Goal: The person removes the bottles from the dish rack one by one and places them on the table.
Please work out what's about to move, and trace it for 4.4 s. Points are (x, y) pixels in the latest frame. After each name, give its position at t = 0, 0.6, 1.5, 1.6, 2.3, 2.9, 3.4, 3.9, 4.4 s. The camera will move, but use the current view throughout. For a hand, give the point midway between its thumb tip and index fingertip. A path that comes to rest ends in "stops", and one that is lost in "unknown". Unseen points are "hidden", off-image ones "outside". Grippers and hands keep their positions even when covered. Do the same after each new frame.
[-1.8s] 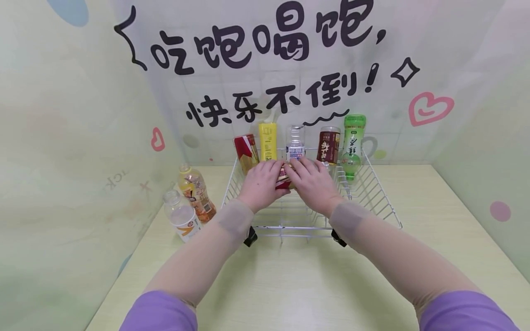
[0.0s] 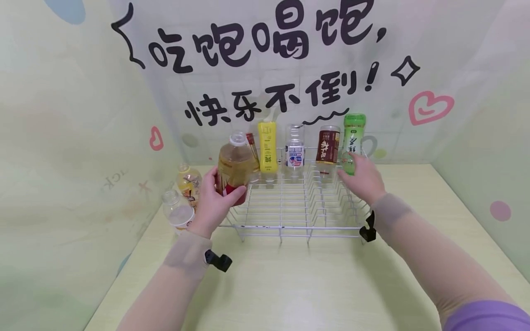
tea bottle with red and gold label: (236, 171) (194, 211) (172, 241) stops
left hand: (227, 176) (190, 216) (167, 244) (166, 245) (163, 247) (180, 250) (219, 220) (225, 217) (222, 218)
right hand: (335, 160) (347, 162) (349, 164) unknown

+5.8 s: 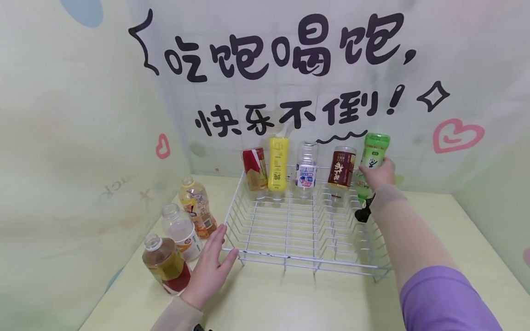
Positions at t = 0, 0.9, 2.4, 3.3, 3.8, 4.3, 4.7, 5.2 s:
green tea bottle: (371, 163) (377, 158) (346, 185) (346, 191) (344, 192) (343, 191) (343, 190) (330, 182)
left hand: (224, 236) (225, 235) (269, 202) (309, 189) (308, 192) (308, 193) (308, 193) (298, 190)
right hand: (364, 161) (370, 156) (337, 182) (320, 188) (314, 192) (308, 196) (308, 196) (313, 200)

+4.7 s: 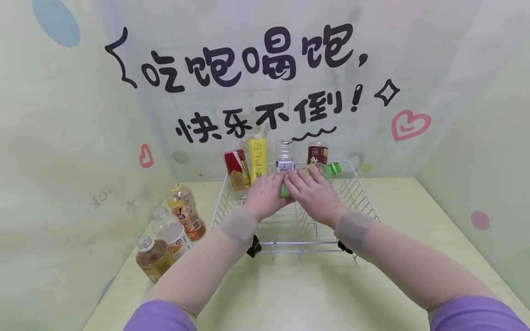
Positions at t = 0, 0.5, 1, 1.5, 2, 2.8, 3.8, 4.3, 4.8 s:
green tea bottle: (307, 177) (294, 171) (263, 165) (210, 186) (183, 236) (194, 259) (201, 249) stops
left hand: (284, 186) (275, 184) (252, 180) (216, 197) (192, 237) (194, 264) (191, 277) (222, 235) unknown
right hand: (284, 188) (287, 190) (311, 180) (323, 178) (327, 179) (328, 179) (329, 179) (329, 198) (338, 230)

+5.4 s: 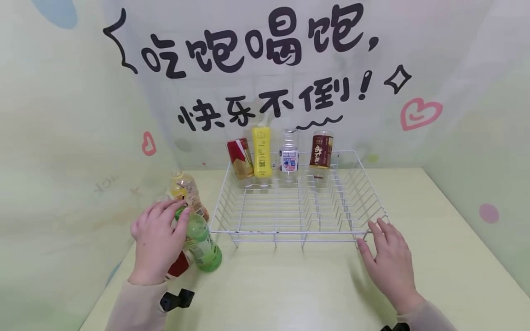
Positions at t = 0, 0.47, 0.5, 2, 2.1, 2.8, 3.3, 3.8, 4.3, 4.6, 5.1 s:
tea bottle with red and gold label: (242, 159) (242, 159) (242, 159) (242, 159) (242, 159) (244, 159) (244, 158) (243, 158) (243, 158) (242, 155) (238, 148)
left hand: (181, 205) (190, 197) (195, 195) (228, 142) (227, 142) (228, 146) (230, 151) (235, 159) (237, 162) (235, 158) (230, 150)

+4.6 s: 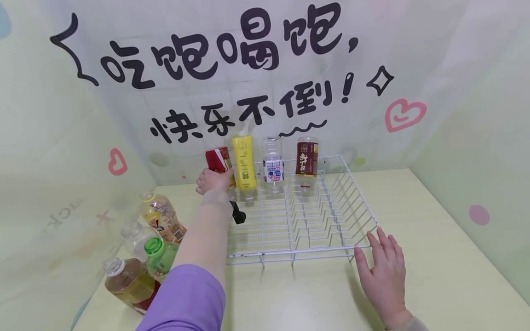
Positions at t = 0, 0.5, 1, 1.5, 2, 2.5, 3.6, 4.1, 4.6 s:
tea bottle with red and gold label: (222, 166) (218, 159) (215, 153) (222, 142) (253, 152) (270, 170) (277, 182) (276, 181) (283, 178)
left hand: (215, 170) (209, 161) (206, 151) (217, 141) (247, 152) (264, 169) (273, 179) (269, 179) (276, 176)

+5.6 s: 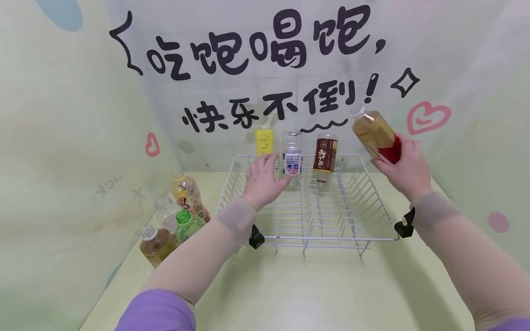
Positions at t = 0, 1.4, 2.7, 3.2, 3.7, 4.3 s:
tea bottle with red and gold label: (377, 137) hidden (389, 187) stops
left hand: (278, 162) (272, 173) (259, 162) (253, 160) (250, 155) (249, 155)

